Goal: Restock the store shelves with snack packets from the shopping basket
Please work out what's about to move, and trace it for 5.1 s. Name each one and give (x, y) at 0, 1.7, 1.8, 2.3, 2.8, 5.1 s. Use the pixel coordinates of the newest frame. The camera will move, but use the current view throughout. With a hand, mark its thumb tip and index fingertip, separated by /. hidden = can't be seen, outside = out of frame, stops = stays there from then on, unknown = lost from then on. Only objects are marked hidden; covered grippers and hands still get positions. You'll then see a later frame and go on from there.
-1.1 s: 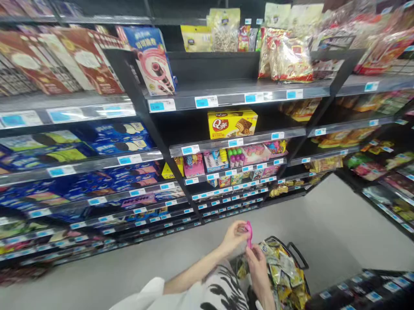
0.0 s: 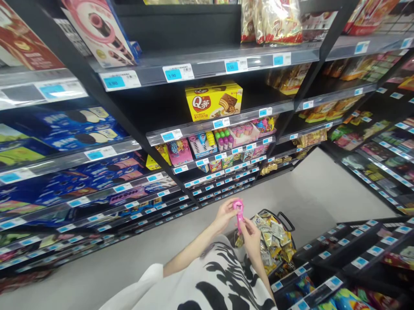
right hand: (240, 222)/(239, 217) (245, 236)/(243, 232) (245, 236)/(243, 232) (245, 236)/(243, 234) (245, 235)/(243, 233) (245, 268)/(244, 271)

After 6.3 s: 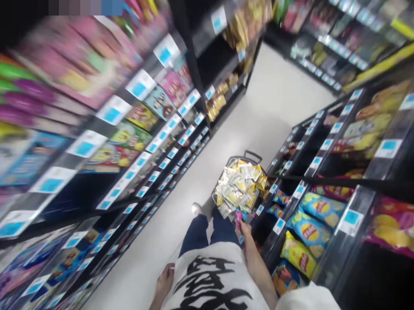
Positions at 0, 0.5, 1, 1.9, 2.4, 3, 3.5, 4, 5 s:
pink paddle-shaped candy pack: hidden (225, 190) (174, 232) (108, 266) (89, 284) (96, 266) (92, 273) (90, 274) (131, 278)
pink paddle-shaped candy pack: hidden (228, 193) (181, 235) (176, 233) (178, 237) (180, 241) (183, 239) (185, 238) (179, 240)
left hand: (172, 269)/(177, 267) (180, 237)/(185, 233) (167, 233)/(172, 210) (85, 262)/(110, 231) (49, 283)/(92, 249) (70, 274)/(80, 243) (72, 279)/(74, 245) (75, 279)/(86, 241) (126, 270)/(138, 233)

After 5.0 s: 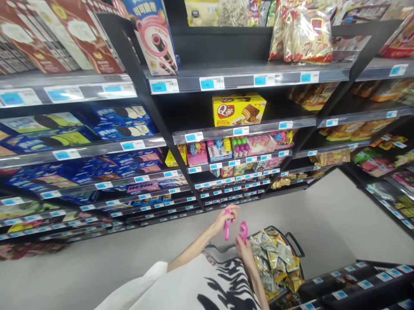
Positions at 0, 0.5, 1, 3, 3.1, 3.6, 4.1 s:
pink paddle-shaped candy pack: (227, 224) (232, 231) (222, 183) hidden hidden hidden hidden
pink paddle-shaped candy pack: (244, 232) (249, 235) (253, 237) (255, 237) (251, 235) (244, 235) (245, 229)
left hand: (234, 217)/(240, 208) (237, 221)/(244, 214) (218, 183)/(220, 179) (250, 244)/(255, 238) (249, 235)/(252, 228) (245, 223)/(243, 219) (242, 223)/(243, 219)

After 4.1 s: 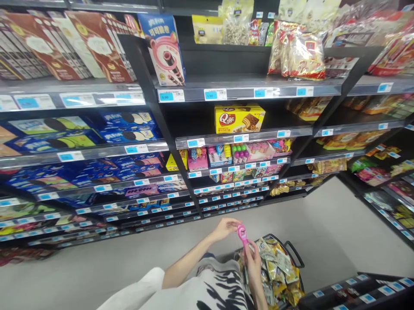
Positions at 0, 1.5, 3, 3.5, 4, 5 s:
left hand: (241, 229)/(241, 225) (239, 246)/(243, 234) (216, 156)/(213, 152) (219, 155)/(216, 152) (212, 155)/(216, 149) (214, 157)/(216, 156)
right hand: (246, 245)/(246, 242) (238, 248)/(243, 252) (246, 254)/(245, 256) stops

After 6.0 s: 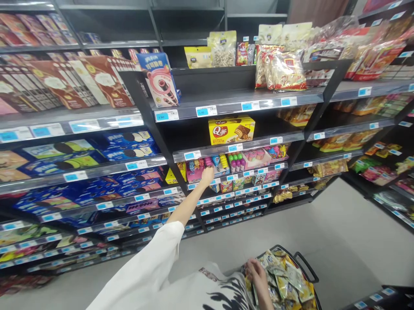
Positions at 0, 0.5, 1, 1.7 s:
left hand: (216, 173)/(213, 169) (211, 170)/(211, 161) stops

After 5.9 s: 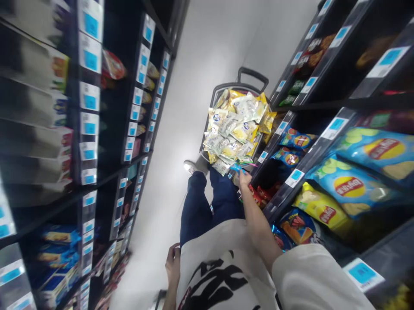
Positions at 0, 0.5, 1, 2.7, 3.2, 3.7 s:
blue paddle-shaped candy pack: (236, 168) (214, 191) (106, 307) outside outside hidden
bunch of blue paddle-shaped candy packs: (239, 170) (221, 193) (136, 301) hidden outside outside
left hand: (176, 247)/(180, 245) (181, 236)/(182, 232) outside/(95, 270) unknown

